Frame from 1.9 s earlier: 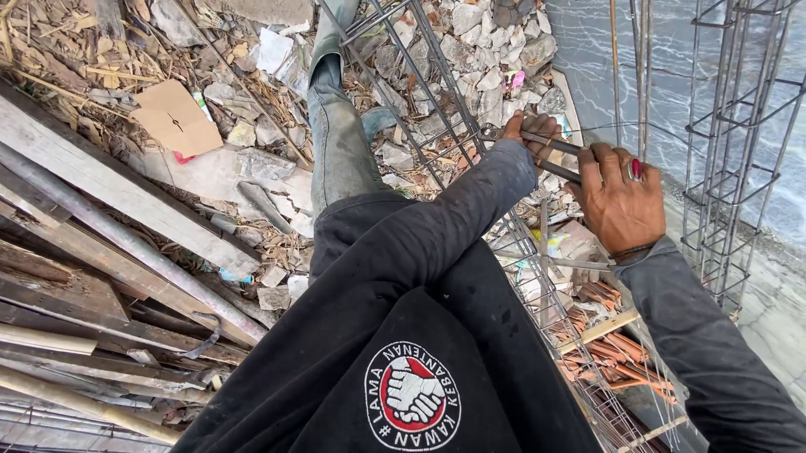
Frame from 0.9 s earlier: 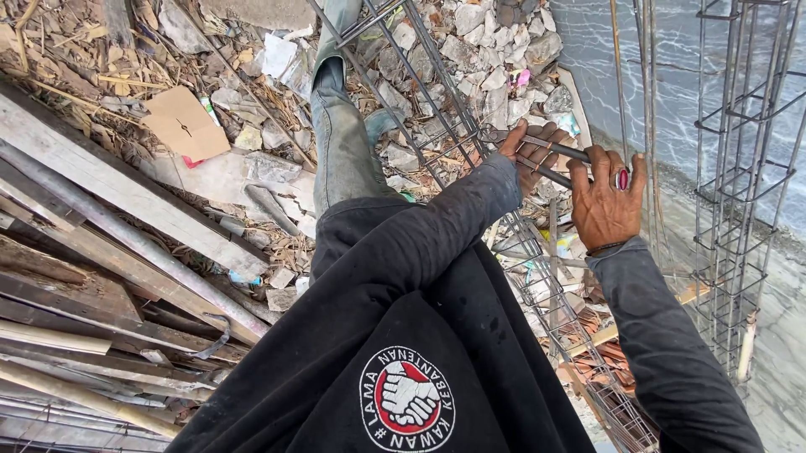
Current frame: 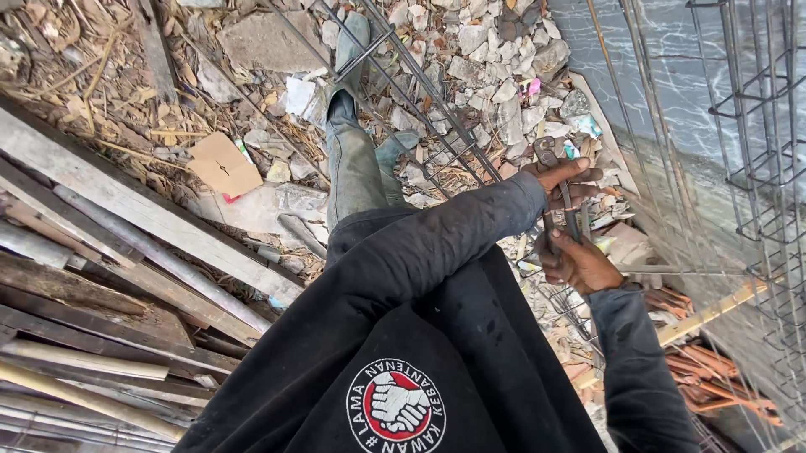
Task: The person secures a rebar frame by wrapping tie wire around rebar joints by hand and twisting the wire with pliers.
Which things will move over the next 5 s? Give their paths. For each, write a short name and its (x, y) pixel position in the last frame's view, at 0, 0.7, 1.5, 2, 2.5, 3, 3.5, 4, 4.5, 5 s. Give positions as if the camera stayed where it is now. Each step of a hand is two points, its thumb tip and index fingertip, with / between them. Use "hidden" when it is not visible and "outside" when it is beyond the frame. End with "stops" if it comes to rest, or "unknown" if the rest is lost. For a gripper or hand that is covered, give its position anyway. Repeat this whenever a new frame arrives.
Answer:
metal pliers: (558, 201) (526, 249) (466, 229) (441, 204) stops
thin tie wire piece: hidden (310, 118) (329, 115) (275, 135) (289, 162) (287, 152) (255, 74) (297, 52) (294, 48) (289, 46)
left hand: (582, 162)/(587, 165) (306, 83)/(315, 81) (325, 117)/(339, 97) (258, 124)/(273, 112) (276, 157)/(287, 149) (277, 157)/(282, 149) (294, 48)/(298, 8) (301, 56)/(298, 40) (299, 47)/(298, 32) (294, 50)/(287, 31)
right hand: (553, 230)/(540, 241) (543, 249)/(562, 232) (456, 256)/(473, 257) (298, 156)/(292, 132) (321, 168)/(320, 152) (335, 152)/(336, 135) (251, 85)/(253, 78) (286, 60)/(291, 55) (286, 55)/(280, 50) (282, 55)/(274, 51)

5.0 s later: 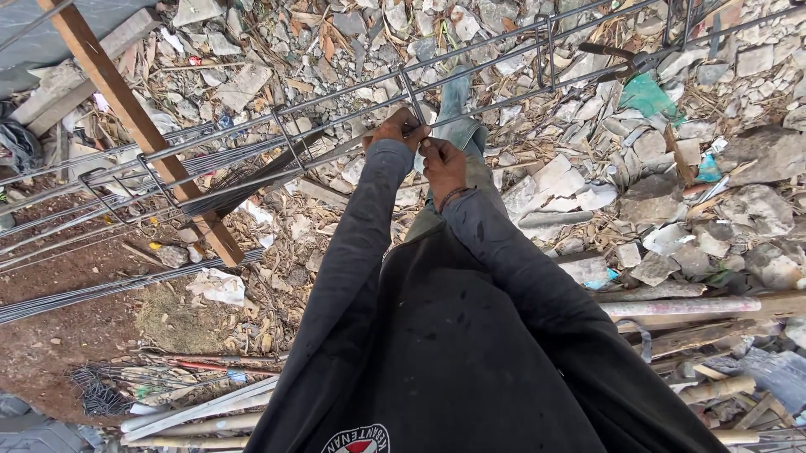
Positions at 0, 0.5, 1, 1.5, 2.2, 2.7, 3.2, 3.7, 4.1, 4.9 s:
thin tie wire piece: (423, 136) (418, 135) (426, 130) (430, 130) (429, 130) (436, 128) (434, 124) (434, 124) (439, 115) (435, 129)
left hand: (427, 134)/(414, 131) (422, 136)/(419, 128) (419, 120)/(419, 128) (426, 127)/(421, 126) (427, 124)/(422, 125) (429, 120)/(425, 123) (432, 124)/(429, 128) (427, 123)/(426, 121) stops
right hand: (426, 144)/(422, 148) (422, 136)/(425, 127) (436, 136)/(434, 122) (437, 143)/(435, 123) (428, 144)/(435, 135) (441, 138)/(441, 134) (435, 124)/(435, 120) (440, 116)/(439, 117) (451, 112)/(453, 107) (439, 129)/(430, 136)

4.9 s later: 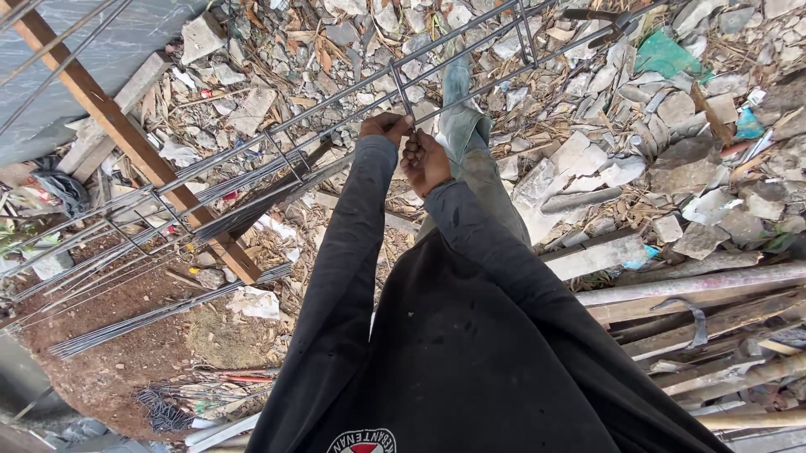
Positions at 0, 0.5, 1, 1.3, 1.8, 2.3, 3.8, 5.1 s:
metal pliers: (604, 24) (604, 24) (641, 49) (802, 96) (474, 174) (454, 162) (456, 170) (455, 173)
left hand: (406, 121)/(404, 123) (404, 154)/(404, 154) (412, 164)/(425, 165) (438, 142)/(439, 151) (402, 138)/(400, 137) (416, 117)/(413, 116) (418, 116)/(413, 115) (415, 109)/(410, 108)
right hand: (417, 131)/(410, 139) (596, 59)/(643, 36) (648, 55)/(674, 53) outside (477, 222)/(480, 197) (460, 211)/(460, 179) (453, 218)/(464, 203) (475, 183)/(455, 213)

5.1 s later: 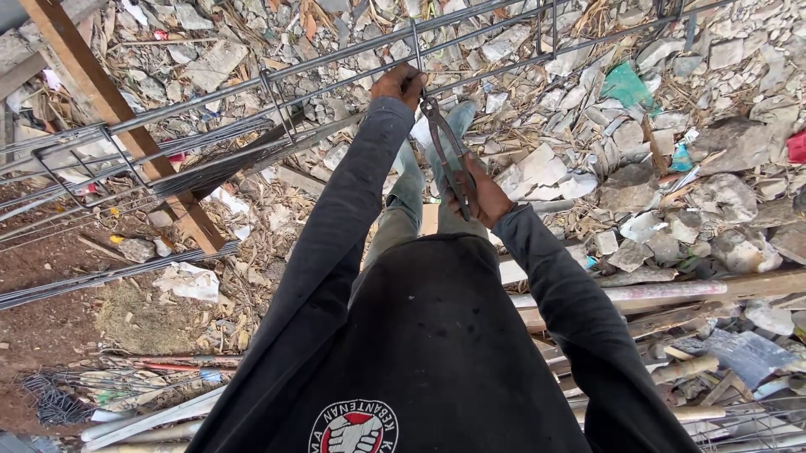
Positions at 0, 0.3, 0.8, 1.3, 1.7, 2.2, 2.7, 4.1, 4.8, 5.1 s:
metal pliers: (446, 151) (448, 157) (458, 164) (464, 154) (467, 144) (464, 159) (539, 163) hidden (481, 31) (481, 31)
thin tie wire piece: hidden hidden hidden hidden hidden hidden hidden (351, 168) (326, 154) (341, 111)
left hand: (421, 74)/(416, 72) (429, 121)/(432, 115) (439, 112)/(450, 114) (475, 118)/(454, 124) (476, 116)/(481, 134) (464, 115)/(471, 128) (530, 174)/(526, 155) (344, 177)/(352, 187) (319, 164)/(314, 162) (336, 117)/(329, 108)
right hand: (472, 156)/(447, 185) (468, 170)/(454, 178) (442, 197)/(472, 188) (479, 184)/(468, 202) (477, 202)/(484, 191) (481, 197)/(464, 208) (488, 223)/(483, 209) (343, 153)/(340, 156) (322, 147)/(318, 139) (343, 120)/(338, 107)

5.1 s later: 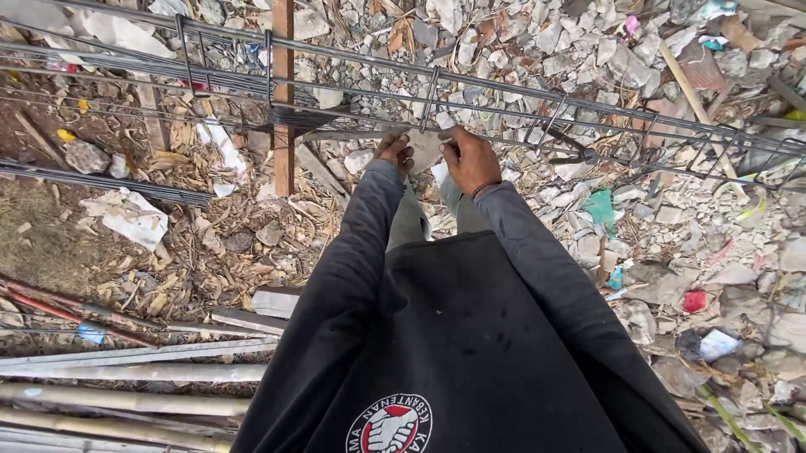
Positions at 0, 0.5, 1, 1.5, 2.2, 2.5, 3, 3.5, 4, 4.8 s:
thin tie wire piece: (426, 138) (421, 118) (428, 115) (425, 113) (423, 123) (429, 134) (441, 118) (431, 109) stops
left hand: (405, 140)/(402, 129) (419, 135)/(414, 132) (422, 139)/(419, 135) (424, 137)/(422, 133) (420, 123)/(415, 127) (424, 129)/(423, 120) (428, 121)/(429, 117) (421, 139)/(423, 118) (417, 112)/(417, 114) (430, 104)/(419, 119)
right hand: (442, 148)/(442, 136) (421, 103)/(427, 89) (429, 92)/(432, 83) (428, 101)/(427, 92) (430, 118)/(430, 114) (438, 137)/(439, 133) (452, 108)/(456, 105) (441, 90)/(442, 86) (444, 100)/(443, 91) (435, 136)/(437, 119)

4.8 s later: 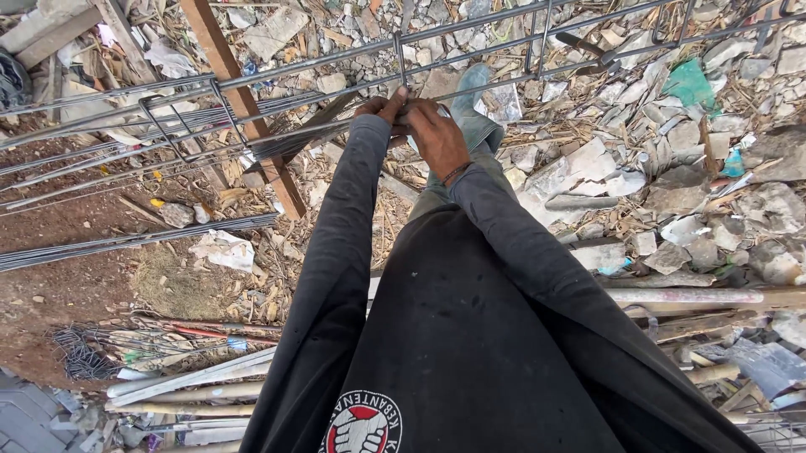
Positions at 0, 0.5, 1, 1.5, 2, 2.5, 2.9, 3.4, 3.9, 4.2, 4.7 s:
right hand: (413, 132)/(406, 118) (416, 106)/(417, 92) (418, 105)/(415, 92) (420, 101)/(418, 92) (422, 103)/(424, 89) (417, 113)/(418, 104) (427, 106)/(422, 107) (422, 101)/(417, 97) (417, 82)/(416, 85) (435, 100)/(434, 100) (420, 120)/(424, 114)

